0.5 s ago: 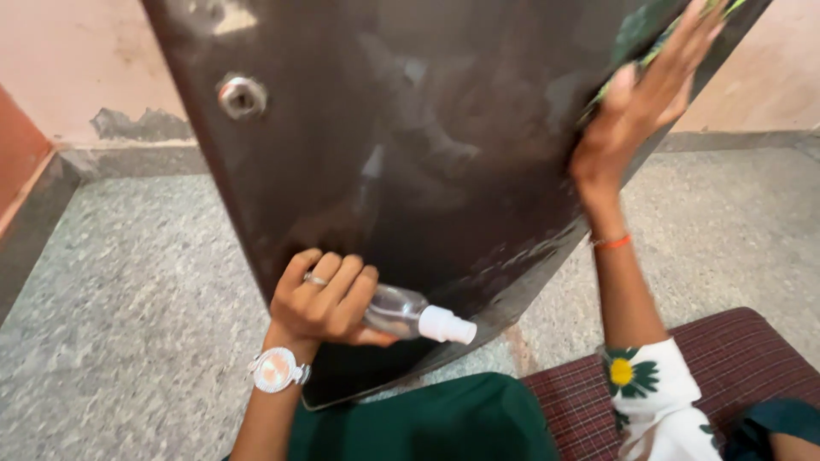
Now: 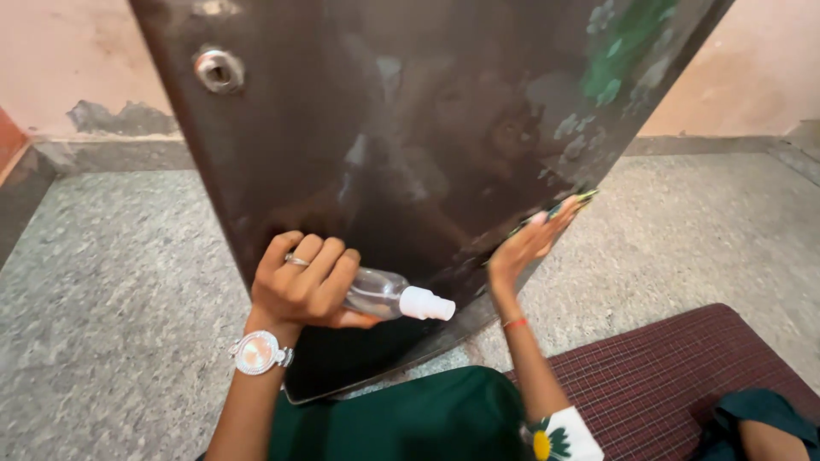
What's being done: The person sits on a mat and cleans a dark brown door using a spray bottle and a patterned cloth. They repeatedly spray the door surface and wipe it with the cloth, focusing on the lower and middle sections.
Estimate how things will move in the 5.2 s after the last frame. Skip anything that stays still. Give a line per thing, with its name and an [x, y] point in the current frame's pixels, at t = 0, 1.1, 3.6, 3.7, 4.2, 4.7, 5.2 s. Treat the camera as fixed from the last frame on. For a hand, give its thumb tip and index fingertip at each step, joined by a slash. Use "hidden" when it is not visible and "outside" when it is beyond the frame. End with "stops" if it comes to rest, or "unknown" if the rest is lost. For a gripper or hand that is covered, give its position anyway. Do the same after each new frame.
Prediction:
clear spray bottle with white nozzle: [383, 295] [385, 300] [414, 310] [415, 311] [396, 310] [391, 307] [390, 315]
green patterned cloth: [545, 220] [507, 233] [458, 22] [476, 59] [501, 170] [510, 245] [621, 90]
left hand: [393, 305]/[344, 257] [391, 314]/[346, 262] [411, 321]/[373, 280] [411, 322]/[372, 282] [396, 318]/[353, 276] stops
right hand: [542, 212]/[574, 195] [471, 248]/[512, 217] [425, 35]/outside [432, 111]/[446, 44] [460, 223]/[470, 183] [468, 263]/[506, 232] [600, 107]/[646, 72]

